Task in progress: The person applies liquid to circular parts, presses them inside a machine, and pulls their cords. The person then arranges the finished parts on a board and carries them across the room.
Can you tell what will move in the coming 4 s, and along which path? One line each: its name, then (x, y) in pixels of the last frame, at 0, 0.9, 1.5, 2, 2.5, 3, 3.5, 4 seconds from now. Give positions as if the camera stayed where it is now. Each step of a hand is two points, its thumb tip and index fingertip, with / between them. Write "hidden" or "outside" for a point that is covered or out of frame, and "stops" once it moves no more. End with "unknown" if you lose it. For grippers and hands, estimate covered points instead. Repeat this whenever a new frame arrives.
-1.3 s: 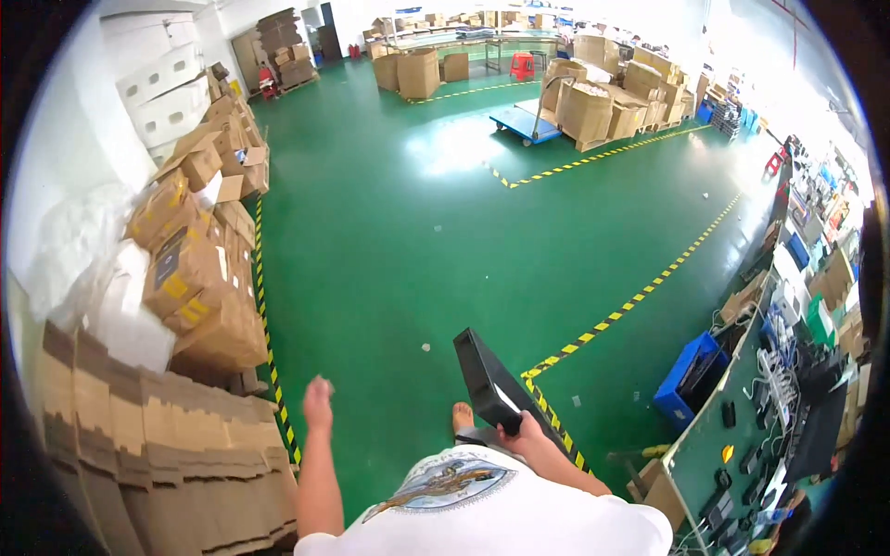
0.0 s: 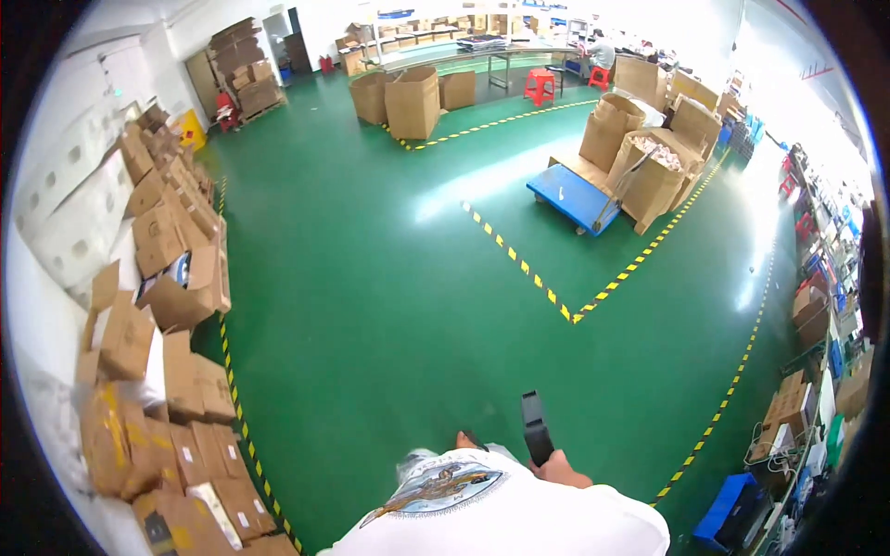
black tray with white liner: (537, 430) (502, 300) (517, 190) (510, 126) (533, 106) (553, 91) (578, 86) (595, 80)
left hand: (376, 471)/(371, 469) (364, 207)/(362, 209) (399, 220)/(399, 217) (458, 117)/(454, 121) (480, 143)/(479, 144) (515, 110)/(514, 112) (556, 81)/(560, 83) (577, 72)/(580, 78)
right hand: (544, 457)/(542, 459) (525, 324)/(516, 325) (527, 202)/(521, 205) (525, 135)/(520, 138) (546, 111)/(542, 115) (570, 98)/(567, 102) (594, 92)/(591, 96) (610, 86)/(608, 89)

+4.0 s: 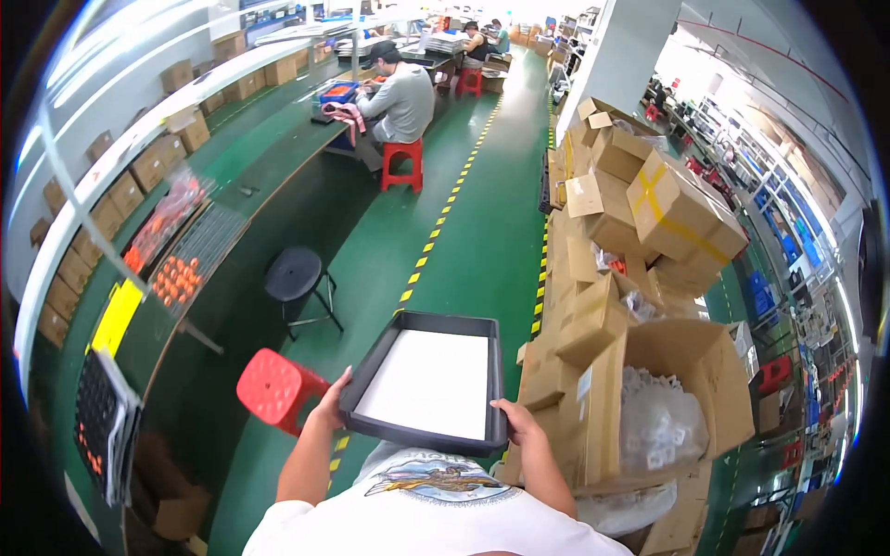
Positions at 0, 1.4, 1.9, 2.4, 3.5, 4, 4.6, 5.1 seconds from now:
black tray with white liner: (428, 382) (507, 126) (484, 86) (447, 74) (398, 74) (399, 74) (392, 77) (410, 58)
left hand: (347, 372)/(369, 386) (481, 143)/(482, 147) (475, 103)/(472, 106) (452, 89)/(448, 91) (409, 82)/(405, 87) (403, 79)/(400, 82) (402, 81)/(394, 83) (414, 60)/(410, 57)
right hand: (494, 400)/(485, 403) (540, 210)/(539, 215) (531, 183)/(533, 186) (508, 133)/(509, 135) (479, 100)/(479, 103) (479, 106)/(481, 109) (483, 101)/(485, 105) (480, 97)/(481, 100)

